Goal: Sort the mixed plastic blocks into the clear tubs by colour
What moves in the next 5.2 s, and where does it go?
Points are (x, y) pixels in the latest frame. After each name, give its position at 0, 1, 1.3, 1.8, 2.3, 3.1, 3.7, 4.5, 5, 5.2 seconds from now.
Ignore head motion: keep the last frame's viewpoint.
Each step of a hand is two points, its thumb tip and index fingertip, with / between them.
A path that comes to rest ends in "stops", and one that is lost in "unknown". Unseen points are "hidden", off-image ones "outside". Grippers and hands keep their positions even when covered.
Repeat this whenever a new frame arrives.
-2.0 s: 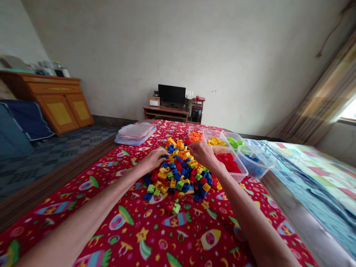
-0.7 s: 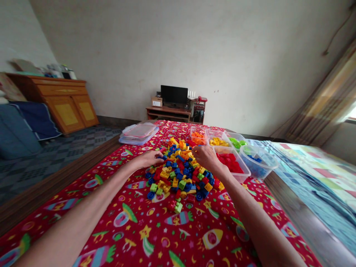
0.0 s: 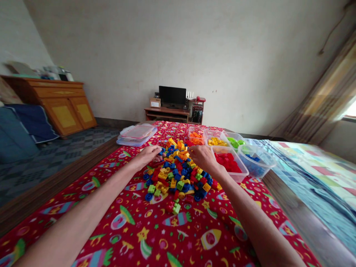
pile of mixed plastic blocks: (178, 175) (178, 175) (178, 175) (178, 175) (178, 175) (178, 175) (184, 163) (181, 176) stops
left hand: (164, 149)/(163, 154) (162, 159)/(163, 158) (162, 161)/(161, 162) (176, 150)/(175, 149) (166, 151)/(167, 153) (206, 196)/(211, 184) (197, 184)/(202, 182) (170, 155)/(172, 158) (177, 166)/(179, 165) (179, 162)/(179, 161)
right hand: (192, 152)/(190, 156) (184, 151)/(183, 153) (184, 149)/(183, 150) (183, 145)/(181, 150) (218, 136)/(216, 139) (232, 135)/(228, 137) (223, 137)/(219, 140) (194, 163)/(194, 164) (189, 168)/(189, 165) (188, 162)/(190, 160)

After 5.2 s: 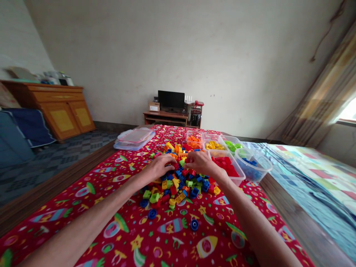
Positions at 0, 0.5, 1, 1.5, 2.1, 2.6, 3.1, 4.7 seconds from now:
pile of mixed plastic blocks: (177, 181) (177, 181) (177, 167) (179, 168) (177, 176) (175, 177) (175, 173) (180, 174)
left hand: (176, 167)/(176, 165) (180, 158)/(178, 166) (198, 193)/(201, 186) (194, 200)/(198, 199) (174, 167)/(174, 165) (162, 159)/(165, 158) (168, 158)/(171, 155) (171, 157)/(175, 156)
right hand: (185, 166)/(187, 164) (182, 160)/(182, 158) (221, 146)/(222, 144) (211, 146)/(211, 147) (202, 152)/(202, 155) (188, 162)/(188, 165) (171, 176)/(167, 175) (241, 136)/(237, 138)

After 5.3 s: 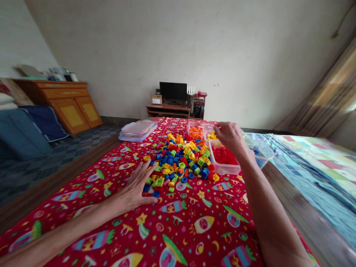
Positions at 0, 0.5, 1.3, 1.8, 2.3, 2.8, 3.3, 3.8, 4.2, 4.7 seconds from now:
pile of mixed plastic blocks: (180, 160) (186, 160) (170, 166) stops
small yellow block: hidden hidden hidden hidden hidden (179, 148) (188, 148) (215, 127) hidden hidden
left hand: (156, 199)/(154, 167) (180, 162)/(176, 143) (167, 147)/(169, 146) (168, 155)/(168, 153) (166, 157)/(169, 155) (177, 151)/(179, 146) (174, 148)/(176, 148) (169, 149)/(173, 149) (172, 152)/(174, 152) (174, 154)/(177, 152)
right hand: (217, 128)/(214, 133) (211, 132)/(209, 138) (191, 150)/(190, 153) (183, 162)/(174, 157) (184, 163)/(179, 158) (183, 155)/(179, 149) (186, 150)/(186, 150) (217, 125)/(217, 128) (216, 124)/(217, 124) (193, 145)/(191, 145)

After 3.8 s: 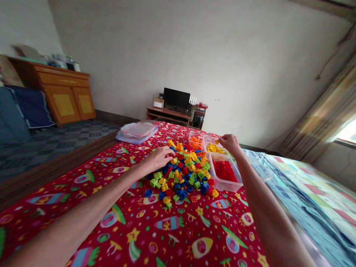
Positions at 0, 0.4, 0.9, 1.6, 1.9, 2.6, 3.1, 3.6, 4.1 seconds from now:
left hand: (171, 157)/(174, 157) (173, 160)/(175, 160) (175, 163)/(177, 161) (177, 169)/(182, 167) (178, 174)/(180, 173) (186, 157)/(182, 160) (180, 149)/(184, 155) (184, 153)/(185, 157) (172, 157)/(176, 155)
right hand: (221, 140)/(219, 142) (219, 138)/(219, 138) (196, 156)/(193, 156) (196, 163)/(194, 166) (197, 162)/(193, 166) (183, 163)/(177, 155) (186, 159)/(181, 154) (183, 163)/(180, 163) (188, 166)/(186, 166)

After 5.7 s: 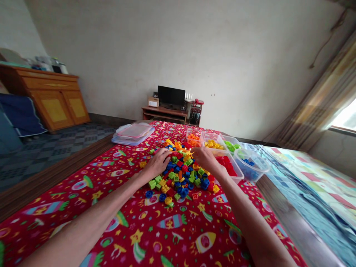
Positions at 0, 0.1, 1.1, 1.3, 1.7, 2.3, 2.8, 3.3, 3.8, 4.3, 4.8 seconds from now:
small red block: hidden hidden hidden hidden hidden hidden hidden (172, 155) (180, 155) (215, 148) hidden
left hand: (170, 157)/(174, 154) (170, 157)/(174, 155) (172, 152)/(172, 145) (176, 151)/(175, 144) (179, 149)/(178, 144) (183, 156)/(183, 155) (168, 156)/(171, 153) (173, 159)/(176, 156) (180, 153)/(176, 147) (178, 154)/(178, 153) (174, 156)/(177, 155)
right hand: (195, 155)/(190, 155) (194, 156)/(189, 155) (183, 163)/(173, 157) (181, 158)/(174, 149) (177, 159)/(173, 151) (179, 160)/(174, 147) (189, 154)/(183, 144) (187, 156)/(182, 150) (179, 160)/(176, 151) (214, 150)/(212, 152) (194, 156)/(191, 159)

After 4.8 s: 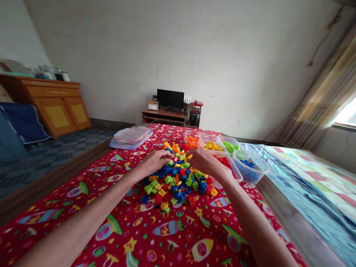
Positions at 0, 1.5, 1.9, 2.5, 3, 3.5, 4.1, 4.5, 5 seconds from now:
pile of mixed plastic blocks: (176, 179) (176, 179) (176, 179) (174, 165) (175, 173) (175, 166) (178, 168) (177, 165) (174, 174)
left hand: (170, 160)/(174, 159) (179, 158)/(176, 150) (179, 157)/(176, 152) (201, 187)/(205, 182) (219, 218)/(223, 212) (191, 178)/(195, 177) (174, 202)/(185, 189) (176, 197)/(187, 193) (173, 165)/(177, 162)
right hand: (190, 159)/(188, 162) (178, 163)/(176, 157) (178, 165)/(178, 164) (217, 154)/(216, 154) (212, 150)/(210, 149) (209, 152)/(207, 152) (207, 153)/(205, 153) (204, 155)/(202, 155) (195, 166)/(189, 163)

